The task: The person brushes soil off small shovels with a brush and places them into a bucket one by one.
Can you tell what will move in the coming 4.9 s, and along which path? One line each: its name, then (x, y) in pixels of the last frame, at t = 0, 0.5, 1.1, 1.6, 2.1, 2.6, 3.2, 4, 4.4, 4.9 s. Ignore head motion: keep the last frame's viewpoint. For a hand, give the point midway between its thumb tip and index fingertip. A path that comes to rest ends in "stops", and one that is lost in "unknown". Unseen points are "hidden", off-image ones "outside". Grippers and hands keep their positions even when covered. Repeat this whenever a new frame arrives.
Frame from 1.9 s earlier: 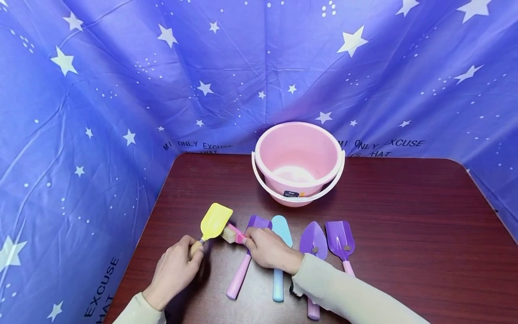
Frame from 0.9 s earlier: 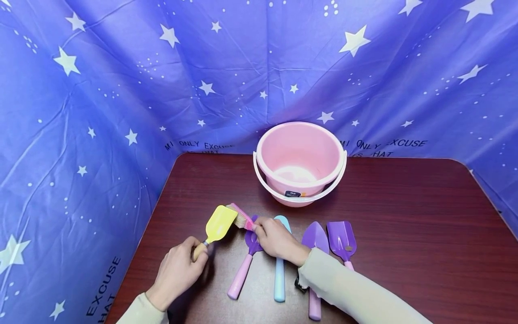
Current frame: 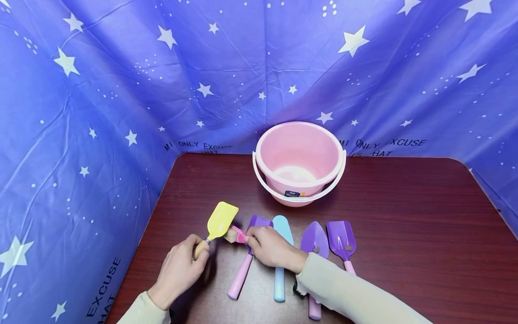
yellow shovel with wooden handle: (216, 229) (218, 231) (214, 229) (213, 224) (213, 208) (213, 183) (229, 166) (261, 156) (276, 157) (290, 156)
pink cleaning brush: (241, 237) (249, 226) (255, 220) (259, 221) (269, 221) (277, 224) (291, 227) (304, 228) stops
left hand: (209, 251) (210, 253) (209, 251) (208, 244) (206, 228) (207, 202) (223, 183) (251, 169) (267, 166) (279, 163)
right hand: (253, 243) (262, 234) (269, 228) (275, 229) (287, 231) (296, 234) (309, 236) (324, 240) stops

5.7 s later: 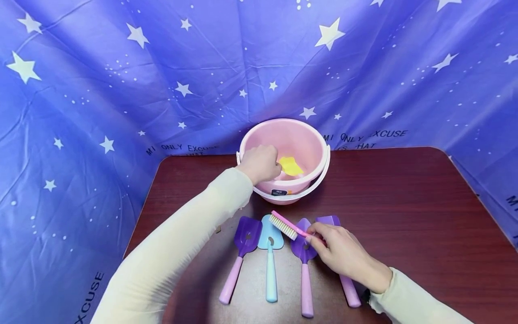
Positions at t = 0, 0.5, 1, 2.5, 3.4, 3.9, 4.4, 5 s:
left hand: (281, 167) (287, 170) (286, 174) (274, 162) (255, 192) (247, 223) (241, 244) (241, 265)

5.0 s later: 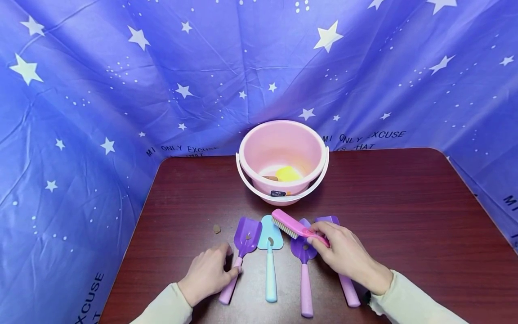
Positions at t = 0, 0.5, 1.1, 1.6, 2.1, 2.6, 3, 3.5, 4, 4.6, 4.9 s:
pink cleaning brush: (296, 228) (296, 228) (296, 229) (295, 229) (292, 230) (283, 232) (268, 237) (248, 243) (242, 251) (247, 241) (250, 233)
purple square shovel with pink handle: (240, 257) (240, 257) (239, 258) (238, 257) (234, 258) (229, 259) (226, 259) (224, 259) (221, 259) stops
left hand: (241, 265) (241, 269) (244, 272) (241, 272) (236, 274) (232, 274) (229, 275) (226, 274) (224, 274) (224, 277) (223, 278)
right hand: (317, 238) (316, 238) (315, 239) (315, 240) (311, 240) (302, 242) (286, 246) (266, 251) (258, 256) (263, 248) (266, 241)

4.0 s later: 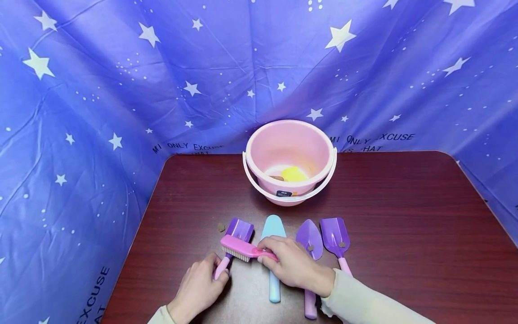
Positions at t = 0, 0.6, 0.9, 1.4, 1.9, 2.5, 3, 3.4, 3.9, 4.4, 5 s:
pink cleaning brush: (248, 250) (252, 241) (256, 233) (260, 222) (252, 240) (253, 241) (258, 230) (261, 225) (260, 226) (257, 239) (255, 246)
right hand: (264, 256) (268, 248) (271, 241) (275, 229) (269, 247) (270, 248) (274, 237) (278, 231) (280, 234) (274, 246) (269, 250)

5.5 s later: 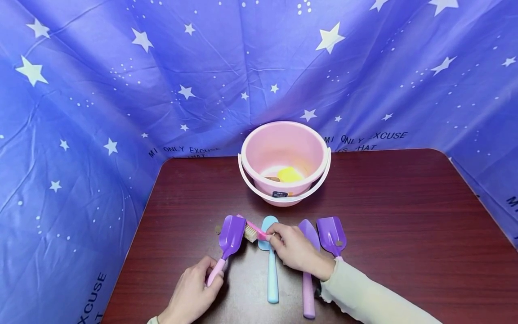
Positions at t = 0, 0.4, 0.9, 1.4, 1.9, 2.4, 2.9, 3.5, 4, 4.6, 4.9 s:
pink cleaning brush: (258, 233) (259, 224) (258, 240) (257, 246) (263, 236) (263, 228) (271, 227) (279, 228) (289, 230) (297, 231) (302, 232)
purple square shovel with pink handle: (223, 258) (222, 258) (223, 256) (226, 257) (227, 258) (226, 259) (221, 256) (213, 244) (212, 225) (220, 206) (229, 196)
left hand: (226, 277) (225, 277) (226, 274) (229, 274) (229, 276) (227, 277) (223, 274) (214, 261) (213, 243) (221, 223) (227, 212)
right hand: (273, 239) (278, 232) (273, 246) (269, 251) (276, 242) (283, 237) (291, 236) (299, 239) (311, 241) (319, 241) (323, 241)

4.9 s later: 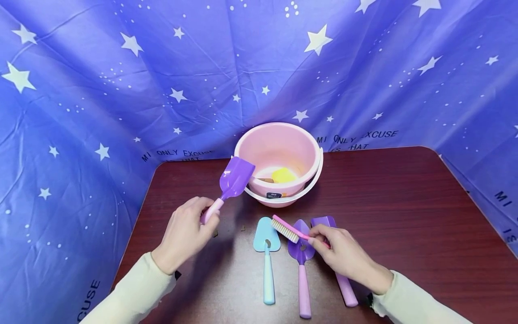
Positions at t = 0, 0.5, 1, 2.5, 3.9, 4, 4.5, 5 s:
pink cleaning brush: (295, 232) (298, 233) (299, 232) (305, 231) (307, 231) stops
purple square shovel with pink handle: (222, 198) (236, 182) (250, 169) (273, 166) (275, 174) stops
left hand: (221, 214) (233, 195) (248, 180) (275, 168) (274, 167) (274, 166) (265, 163) (258, 168)
right hand: (316, 241) (319, 243) (321, 242) (328, 242) (329, 241) (329, 241) (332, 240) (333, 239)

